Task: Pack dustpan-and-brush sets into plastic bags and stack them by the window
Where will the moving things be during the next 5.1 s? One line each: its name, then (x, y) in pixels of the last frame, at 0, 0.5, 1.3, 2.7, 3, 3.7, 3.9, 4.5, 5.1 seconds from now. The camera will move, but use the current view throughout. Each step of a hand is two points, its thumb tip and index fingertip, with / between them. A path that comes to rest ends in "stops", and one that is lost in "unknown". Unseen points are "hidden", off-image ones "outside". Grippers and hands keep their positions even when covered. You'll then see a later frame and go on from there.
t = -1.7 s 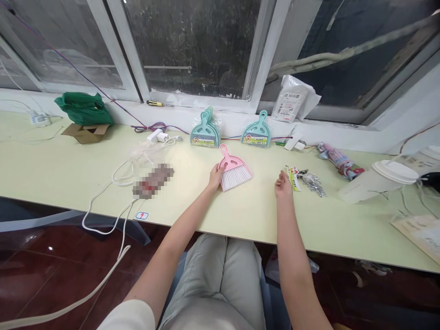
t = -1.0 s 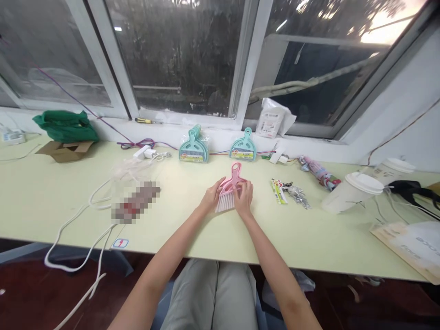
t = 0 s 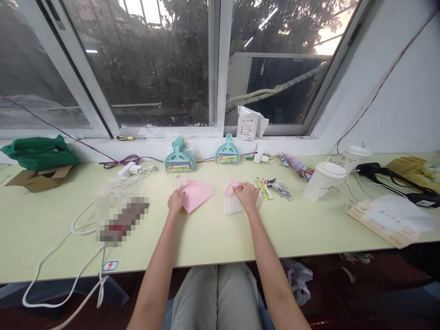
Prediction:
pink dustpan: (196, 194) (206, 204) (218, 200) (204, 189) (199, 189) (202, 190) (204, 190) (205, 189) (213, 185)
pink brush with white bristles: (233, 198) (240, 205) (221, 202) (205, 191) (200, 191) (201, 192) (202, 191) (204, 190) (213, 186)
yellow-green label card: (264, 189) (264, 189) (264, 189) (263, 184) (230, 194) (205, 198) (208, 196) (211, 193) (219, 189)
left hand: (183, 191)/(181, 190) (193, 194)/(191, 201) (202, 198)/(206, 195) (201, 191)/(195, 186) (195, 189)/(191, 183) (201, 189)/(201, 185) (203, 192)/(201, 185) (207, 197)/(203, 185) (173, 190)/(166, 180)
right hand: (235, 188)/(237, 189) (237, 197)/(238, 195) (213, 197)/(213, 198) (258, 191)/(257, 183) (240, 196)/(231, 195) (207, 194)/(206, 184) (203, 201)/(203, 189) (212, 194)/(217, 187) (219, 191)/(221, 188)

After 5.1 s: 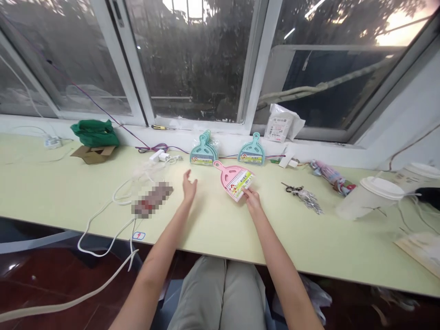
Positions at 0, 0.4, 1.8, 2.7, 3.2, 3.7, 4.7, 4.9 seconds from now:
pink dustpan: (235, 180) (236, 181) (242, 181) (249, 180) (244, 178) (236, 188) (228, 181) (231, 179)
pink brush with white bristles: (234, 181) (236, 181) (241, 181) (248, 180) (243, 178) (235, 188) (227, 181) (231, 179)
yellow-green label card: (241, 185) (241, 185) (248, 185) (256, 184) (250, 182) (244, 189) (233, 185) (236, 183)
clear plastic bag: (146, 175) (143, 172) (213, 189) (212, 182) (210, 191) (205, 179) (208, 170) (210, 166)
left hand: (196, 178)/(191, 168) (154, 180)/(156, 179) (215, 189)/(217, 183) (207, 165)/(211, 161) (222, 201)/(214, 195) (206, 187)/(207, 182) (215, 180)/(213, 175) (199, 175)/(180, 171)
right hand: (240, 187)/(242, 185) (241, 188)/(243, 185) (247, 188)/(249, 185) (253, 186)/(256, 184) (250, 185)/(252, 182) (245, 192)/(245, 189) (233, 189)/(234, 186) (236, 187)/(237, 184)

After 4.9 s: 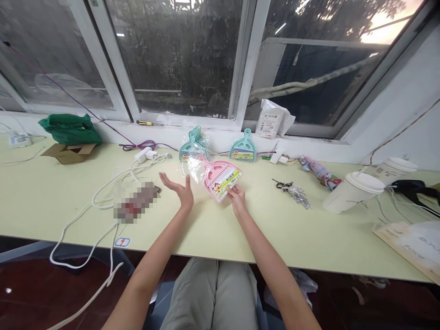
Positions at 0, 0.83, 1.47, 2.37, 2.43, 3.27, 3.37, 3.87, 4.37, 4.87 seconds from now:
pink dustpan: (221, 179) (216, 180) (222, 177) (227, 172) (227, 171) (234, 175) (234, 176) (237, 173) (243, 167) (240, 171)
pink brush with white bristles: (221, 179) (216, 180) (221, 177) (226, 171) (227, 170) (233, 175) (234, 176) (237, 173) (243, 167) (240, 171)
yellow-green label card: (226, 183) (223, 184) (227, 182) (235, 176) (236, 177) (238, 180) (238, 181) (243, 177) (248, 175) (245, 178)
clear plastic bag: (197, 167) (207, 176) (214, 175) (218, 172) (220, 171) (229, 175) (229, 176) (232, 173) (238, 168) (235, 172)
left hand: (187, 176)/(166, 171) (212, 187)/(213, 181) (197, 178)/(196, 170) (227, 185)/(231, 178) (228, 186)/(231, 179) (230, 185)/(231, 177) (230, 185)/(230, 180) (234, 184)/(235, 182) (234, 186)/(238, 178) (224, 175)/(213, 169)
right hand: (226, 187)/(228, 183) (225, 188)/(227, 183) (227, 186)/(234, 181) (231, 186)/(236, 179) (231, 186)/(237, 179) (236, 185)/(242, 179) (236, 185)/(242, 179) (240, 183)/(245, 178) (246, 181)/(250, 177) (243, 181)/(246, 178)

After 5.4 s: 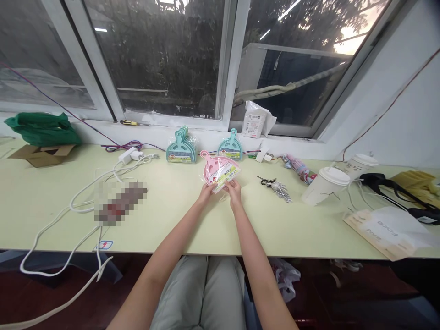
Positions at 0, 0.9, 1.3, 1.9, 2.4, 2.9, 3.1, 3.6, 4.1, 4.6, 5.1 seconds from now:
pink dustpan: (220, 171) (205, 180) (205, 181) (210, 181) (215, 182) (221, 173) (224, 163) (229, 147) (230, 145) (228, 153) (228, 159)
pink brush with white bristles: (220, 171) (205, 179) (205, 181) (210, 180) (215, 181) (221, 174) (224, 164) (229, 148) (230, 146) (228, 154) (228, 160)
yellow-green label card: (225, 177) (207, 185) (207, 186) (211, 187) (215, 189) (221, 181) (223, 171) (227, 154) (228, 155) (225, 162) (225, 166)
clear plastic bag: (219, 173) (205, 183) (207, 184) (211, 184) (215, 185) (221, 175) (224, 165) (228, 149) (230, 147) (227, 155) (228, 161)
left hand: (219, 183)/(219, 178) (198, 183)/(201, 180) (199, 185)/(201, 177) (205, 189)/(204, 179) (206, 185)/(205, 179) (211, 181)/(210, 176) (213, 172)/(213, 167) (219, 153)/(216, 146) (223, 151)/(219, 147) (209, 173)/(212, 164) (186, 185)/(192, 179)
right hand: (225, 179)/(227, 177) (222, 190)/(218, 190) (227, 186)/(227, 188) (230, 183)/(228, 184) (229, 187)/(230, 182) (236, 181)/(236, 177) (238, 172)/(237, 169) (236, 154)/(241, 145) (237, 155)/(241, 145) (230, 170)/(232, 161) (228, 170)/(229, 158)

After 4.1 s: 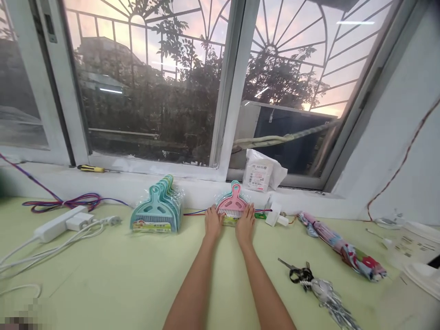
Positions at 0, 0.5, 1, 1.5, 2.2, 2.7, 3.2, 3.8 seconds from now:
pink dustpan: (233, 204) (233, 224) (234, 234) (232, 212) (232, 217) (231, 213) stops
pink brush with white bristles: (233, 205) (233, 226) (233, 235) (232, 213) (232, 219) (231, 214) stops
yellow-green label card: (230, 219) (229, 242) (229, 250) (225, 226) (226, 235) (224, 225) (226, 225) (228, 224)
clear plastic bag: (232, 206) (232, 228) (233, 237) (231, 214) (231, 220) (229, 215) stops
left hand: (223, 213)/(216, 205) (201, 266)/(207, 244) (147, 319)/(164, 302) (138, 314)/(157, 294) (137, 315)/(156, 303) (133, 309)/(154, 296) (136, 303)/(155, 292) (135, 312)/(153, 298)
right hand: (243, 218)/(248, 204) (240, 256)/(240, 237) (234, 252)/(235, 230) (234, 226)/(229, 212) (238, 238)/(232, 224) (236, 225)/(234, 211) unknown

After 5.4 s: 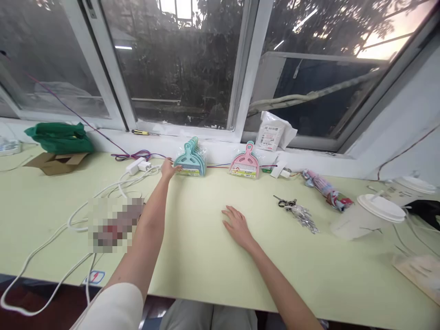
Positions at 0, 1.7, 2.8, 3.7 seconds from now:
bagged teal dustpan and blue brush set: (188, 162) (215, 203) (213, 198) (226, 200)
yellow-green label card: (188, 171) (217, 213) (235, 206) (283, 205)
left hand: (181, 167)/(174, 160) (200, 198)/(201, 202) (202, 200)/(202, 195) (208, 198)/(213, 192)
right hand: (225, 222)/(222, 213) (228, 184)/(220, 183) (242, 211)/(237, 203) (234, 211)/(235, 208)

